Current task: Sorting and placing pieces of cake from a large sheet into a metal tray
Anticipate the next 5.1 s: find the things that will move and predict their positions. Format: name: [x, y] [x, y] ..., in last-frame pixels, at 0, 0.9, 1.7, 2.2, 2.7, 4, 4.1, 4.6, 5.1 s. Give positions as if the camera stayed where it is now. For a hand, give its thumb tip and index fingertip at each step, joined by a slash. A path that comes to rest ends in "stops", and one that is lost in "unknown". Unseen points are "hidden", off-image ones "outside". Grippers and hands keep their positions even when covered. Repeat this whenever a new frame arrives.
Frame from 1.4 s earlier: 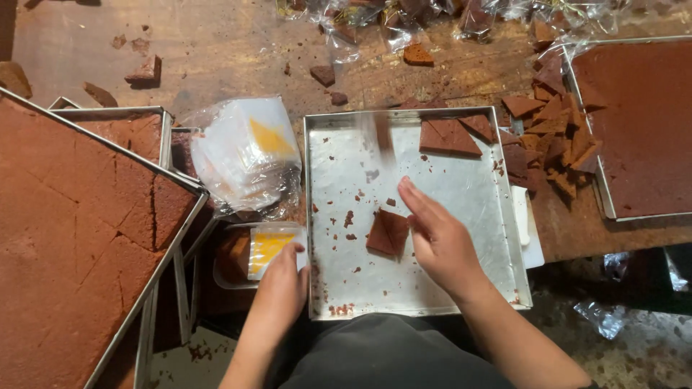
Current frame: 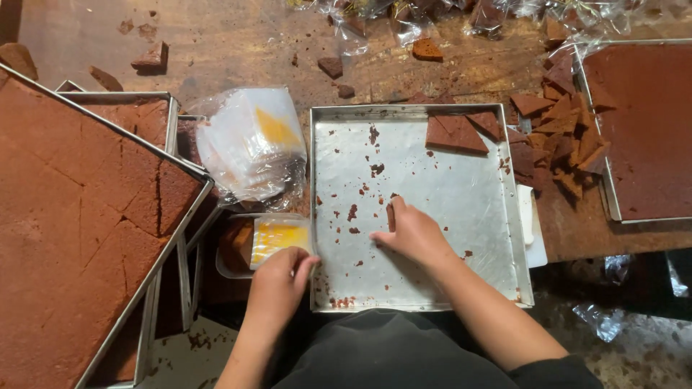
triangular cake piece: [471, 138] hidden [359, 243] hidden hidden hidden hidden hidden hidden
triangular cake piece: [486, 124] [486, 124] [486, 124] [474, 120] [340, 239] hidden hidden hidden hidden
triangular cake piece: [451, 128] [451, 128] [451, 128] [451, 128] [451, 128] [375, 232] [372, 235] [408, 246] [408, 246]
left hand: [318, 260]/[307, 265] [306, 265]/[310, 255] [337, 263]/[342, 224] [303, 269]/[297, 274] [322, 257]/[330, 222] [306, 264]/[308, 260] [307, 264]/[308, 260] [304, 272]/[306, 268] [300, 272]/[301, 267]
right hand: [372, 238]/[395, 225] [448, 150]/[431, 125] [371, 246]/[376, 236] [475, 129]/[485, 121] [353, 251]/[337, 231] [374, 253]/[370, 218] [377, 245]/[370, 219] [499, 174]/[498, 162] [522, 165]/[526, 158]

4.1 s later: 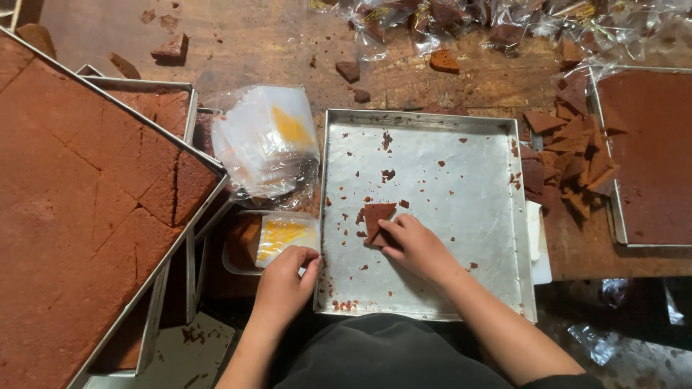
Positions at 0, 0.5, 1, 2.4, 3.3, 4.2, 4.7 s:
triangular cake piece: [382, 239] [418, 253] [418, 253] [418, 253] [418, 253] [419, 222] [372, 270]
triangular cake piece: hidden hidden hidden hidden [480, 208] [421, 214] [369, 264]
left hand: [316, 263]/[317, 259] [312, 271]/[314, 267] [308, 270]/[309, 265] [314, 270]/[314, 265] [318, 267]/[318, 262] [335, 271]/[344, 262] [361, 269]/[367, 236]
right hand: [386, 249]/[380, 223] [513, 188]/[512, 176] [533, 180]/[539, 174] [543, 179]/[527, 142] [483, 216]/[475, 191] [436, 235]/[434, 216] [373, 286]/[359, 256]

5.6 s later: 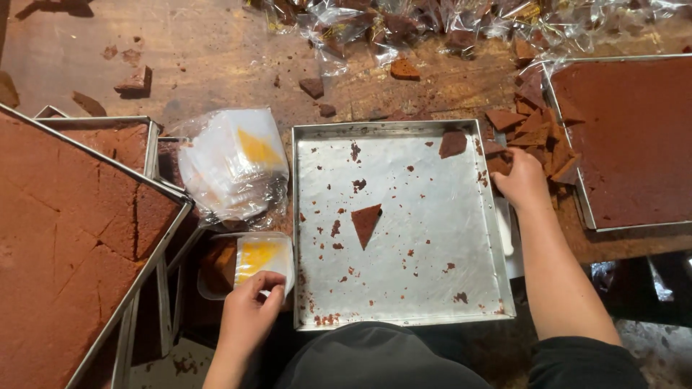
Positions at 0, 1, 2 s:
triangular cake piece: [365, 223] [362, 229] [332, 274]
triangular cake piece: [498, 166] [361, 221] [329, 271]
left hand: [277, 290]/[285, 287] [283, 293]/[289, 290] [326, 282]/[333, 249]
right hand: [494, 174]/[509, 149] [382, 227]/[364, 212] [337, 290]/[326, 273]

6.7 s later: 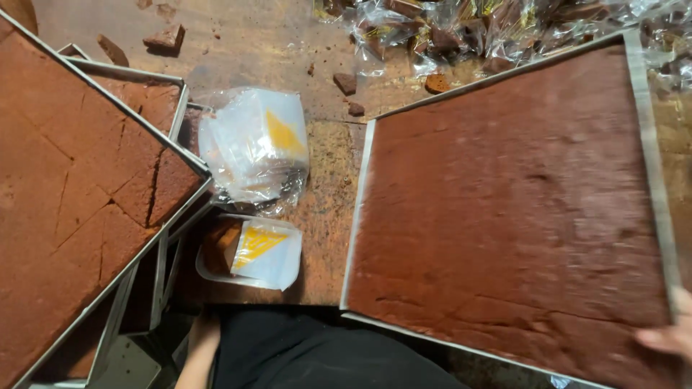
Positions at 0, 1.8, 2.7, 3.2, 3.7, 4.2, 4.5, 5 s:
metal tray of glossy dark brown cake: hidden [430, 189] [390, 204] [398, 203] [406, 203] [404, 204] [397, 209] [392, 209]
white plastic cutting board: hidden [569, 232] [569, 232] [569, 232] [524, 237] [525, 228] [578, 216] [583, 220]
white-handled knife: hidden [525, 238] [525, 238] [525, 238] [525, 238] [545, 231] [606, 219] [607, 218]
pile of cake offcuts: hidden [564, 195] [623, 191] stops
left hand: [191, 387]/[200, 382] [532, 369]/[523, 356] [397, 299]/[410, 284] [420, 306]/[416, 305] [426, 301]/[425, 300] [418, 304]/[417, 304] [412, 312]/[410, 313] [345, 345]/[328, 345]

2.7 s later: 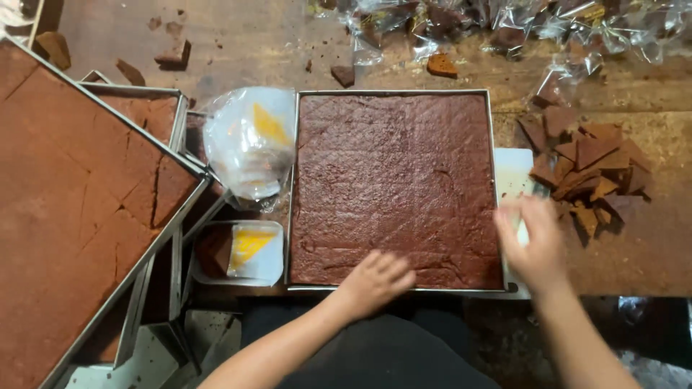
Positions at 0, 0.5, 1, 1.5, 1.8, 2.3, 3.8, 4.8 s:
metal tray of glossy dark brown cake: [394, 190] [399, 186] [410, 185] [414, 184] [408, 191] [398, 193] [402, 223] [450, 198]
white plastic cutting board: [512, 184] [512, 184] [527, 212] [540, 204] [600, 186] [604, 192] stops
white-handled knife: [530, 214] [530, 214] [530, 214] [564, 206] [635, 187] [611, 189] stops
left hand: [401, 284]/[414, 268] [420, 289]/[416, 289] [423, 283]/[421, 282] [415, 286]/[413, 286] [415, 296]/[413, 297] [351, 329]/[335, 330] [284, 248]/[283, 248] [287, 242]/[284, 240]
right hand: [497, 222]/[501, 215] [435, 299]/[443, 289] [468, 236]/[474, 216] [512, 195]/[515, 172] [534, 186]/[548, 159] [401, 295]/[416, 287] [311, 311]/[308, 266] [355, 217]/[372, 205]

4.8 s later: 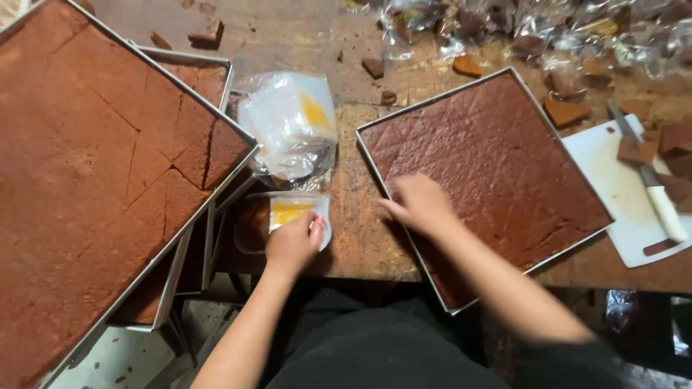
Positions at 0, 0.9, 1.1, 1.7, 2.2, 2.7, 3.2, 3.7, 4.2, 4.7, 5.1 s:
metal tray of glossy dark brown cake: [484, 186] [472, 224] [472, 224] [472, 224] [450, 206] [447, 197] stops
triangular cake piece: hidden hidden hidden hidden hidden hidden hidden [388, 216] [420, 212] hidden hidden
triangular cake piece: hidden hidden hidden hidden hidden hidden hidden [371, 256] [371, 256] [370, 242] [388, 224]
small clear plastic wrapper: hidden hidden hidden hidden hidden hidden hidden [326, 222] [419, 230] hidden hidden
left hand: [320, 223]/[315, 223] [319, 221]/[323, 210] [317, 221]/[320, 211] [328, 233]/[330, 221] [332, 232]/[333, 219] [337, 233]/[332, 234] [328, 237]/[332, 234] [331, 242]/[343, 214] [357, 256]/[369, 242] [331, 236]/[332, 232] [362, 245]/[375, 217]
right hand: [387, 203]/[402, 193] [449, 294]/[453, 290] [580, 249]/[586, 250] [544, 200]/[563, 192] [536, 184]/[544, 187] [366, 284]/[356, 264] [350, 297]/[344, 283] [405, 230]/[405, 212] [434, 225]/[417, 208] [366, 266]/[368, 230] [396, 253]/[399, 233]

